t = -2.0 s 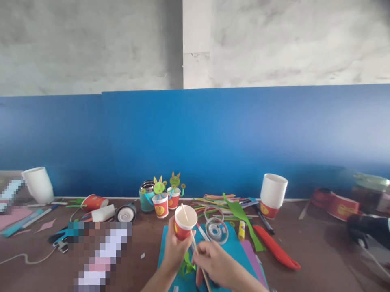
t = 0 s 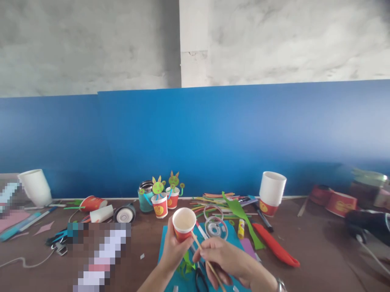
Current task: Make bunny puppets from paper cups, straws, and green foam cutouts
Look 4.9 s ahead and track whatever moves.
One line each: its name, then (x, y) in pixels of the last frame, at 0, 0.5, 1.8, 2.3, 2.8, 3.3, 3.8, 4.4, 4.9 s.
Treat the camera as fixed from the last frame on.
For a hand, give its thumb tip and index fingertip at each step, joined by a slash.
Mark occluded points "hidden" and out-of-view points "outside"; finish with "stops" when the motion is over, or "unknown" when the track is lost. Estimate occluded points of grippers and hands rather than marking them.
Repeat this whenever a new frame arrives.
pale orange straw: (209, 263) (206, 263) (200, 264) (200, 264) (199, 263) (200, 264) (200, 260) (202, 261) (195, 244)
right hand: (202, 255)/(197, 264) (199, 252)/(193, 264) (193, 256)/(192, 262) (192, 255)/(191, 263) (192, 254)/(189, 261) (190, 248)/(190, 257) (191, 242)/(189, 254) (191, 240)/(190, 250) (190, 244)/(197, 257)

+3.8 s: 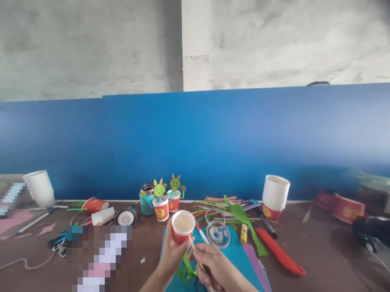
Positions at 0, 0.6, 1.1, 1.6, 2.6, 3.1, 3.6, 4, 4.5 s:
red and white paper cup: (183, 227) (183, 228) (185, 228) (172, 222) (177, 224) (181, 226) stops
pale orange straw: (201, 264) (203, 266) (196, 248) (211, 262) (220, 256) (208, 262) (204, 261) (199, 252) (196, 245)
left hand: (191, 237)/(183, 216) (193, 237)/(186, 217) (192, 238)/(185, 218) (183, 225)/(174, 213) (185, 227)/(178, 215) (191, 234)/(184, 216) stops
right hand: (192, 246)/(190, 258) (193, 244)/(191, 254) (191, 248)/(198, 261) (204, 255)/(205, 270) (207, 248)/(197, 245) (199, 251)/(187, 242) (193, 242)/(188, 244) (194, 241)/(191, 252) (195, 241)/(192, 251)

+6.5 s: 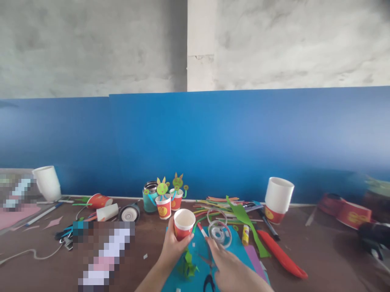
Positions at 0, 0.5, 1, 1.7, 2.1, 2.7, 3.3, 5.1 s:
red and white paper cup: (183, 225) (197, 238) (197, 238) (199, 242) (184, 225) (186, 226) (194, 234) (209, 242)
pale orange straw: hidden hidden hidden hidden hidden hidden (217, 261) (212, 231)
black-handled scissors: (210, 271) (209, 251) (207, 252) (206, 253) (218, 259) (211, 277) stops
left hand: (191, 233)/(182, 214) (200, 250)/(195, 222) (202, 253)/(197, 223) (203, 255)/(203, 229) (192, 232)/(181, 216) (193, 235)/(181, 216) (198, 244)/(190, 225) (221, 269)/(206, 225)
right hand: (224, 273)/(207, 239) (217, 248)/(201, 228) (221, 249)/(201, 228) (219, 252)/(202, 229) (226, 253)/(205, 238) (235, 252)/(228, 255) (212, 259)/(212, 269) (212, 222)/(209, 232)

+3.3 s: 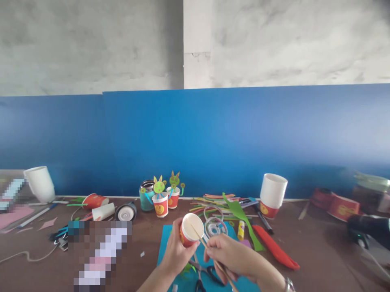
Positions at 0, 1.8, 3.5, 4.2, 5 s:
red and white paper cup: (191, 230) (206, 238) (196, 233) (200, 241) hidden
pale orange straw: (213, 255) (209, 227) (224, 260) (211, 245) (230, 213)
left hand: (194, 240)/(187, 222) (217, 263)/(202, 221) (192, 239)/(190, 221) (195, 241)/(193, 226) unknown
right hand: (208, 254)/(208, 263) (208, 218)/(206, 228) (208, 237)/(216, 258) (206, 242)/(214, 264) (250, 198)/(249, 207)

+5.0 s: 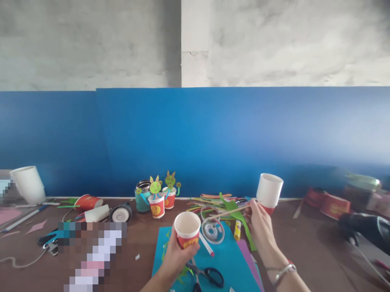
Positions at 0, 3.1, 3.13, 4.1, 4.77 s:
red and white paper cup: hidden (185, 225) (185, 225) (170, 221) (174, 223)
pale orange straw: (227, 213) (212, 232) (215, 224) (249, 254) (249, 254)
black-handled scissors: (201, 273) (201, 273) (201, 273) hidden (190, 262)
right hand: (247, 198)/(245, 207) (207, 225)/(199, 230) (212, 219)/(205, 224) unknown

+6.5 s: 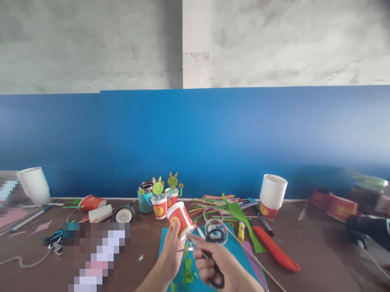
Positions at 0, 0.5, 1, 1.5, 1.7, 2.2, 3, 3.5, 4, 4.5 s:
red and white paper cup: (180, 221) (174, 220) (187, 230) (193, 235) (194, 238) (193, 237) (193, 237) (192, 231) (176, 217) (161, 205)
pale orange straw: (253, 256) (253, 256) (245, 240) (230, 225) (218, 232) (217, 241) (214, 245) (208, 234) (200, 233) (194, 232)
black-handled scissors: (205, 252) (201, 275) stops
left hand: (177, 218)/(186, 216) (186, 224)/(175, 210) (194, 236)/(183, 217) (194, 240)/(188, 221) (196, 243)/(188, 222) (196, 241)/(189, 222) (195, 242)/(189, 224) (195, 239)/(188, 220) unknown
right hand: (193, 241)/(189, 237) (213, 260)/(202, 253) (236, 225)/(228, 222) (213, 220)/(206, 230) (205, 232)/(205, 241) (203, 237)/(200, 245) (201, 238)/(199, 248) (203, 235)/(201, 240) (212, 226)/(206, 214) (221, 252)/(225, 265)

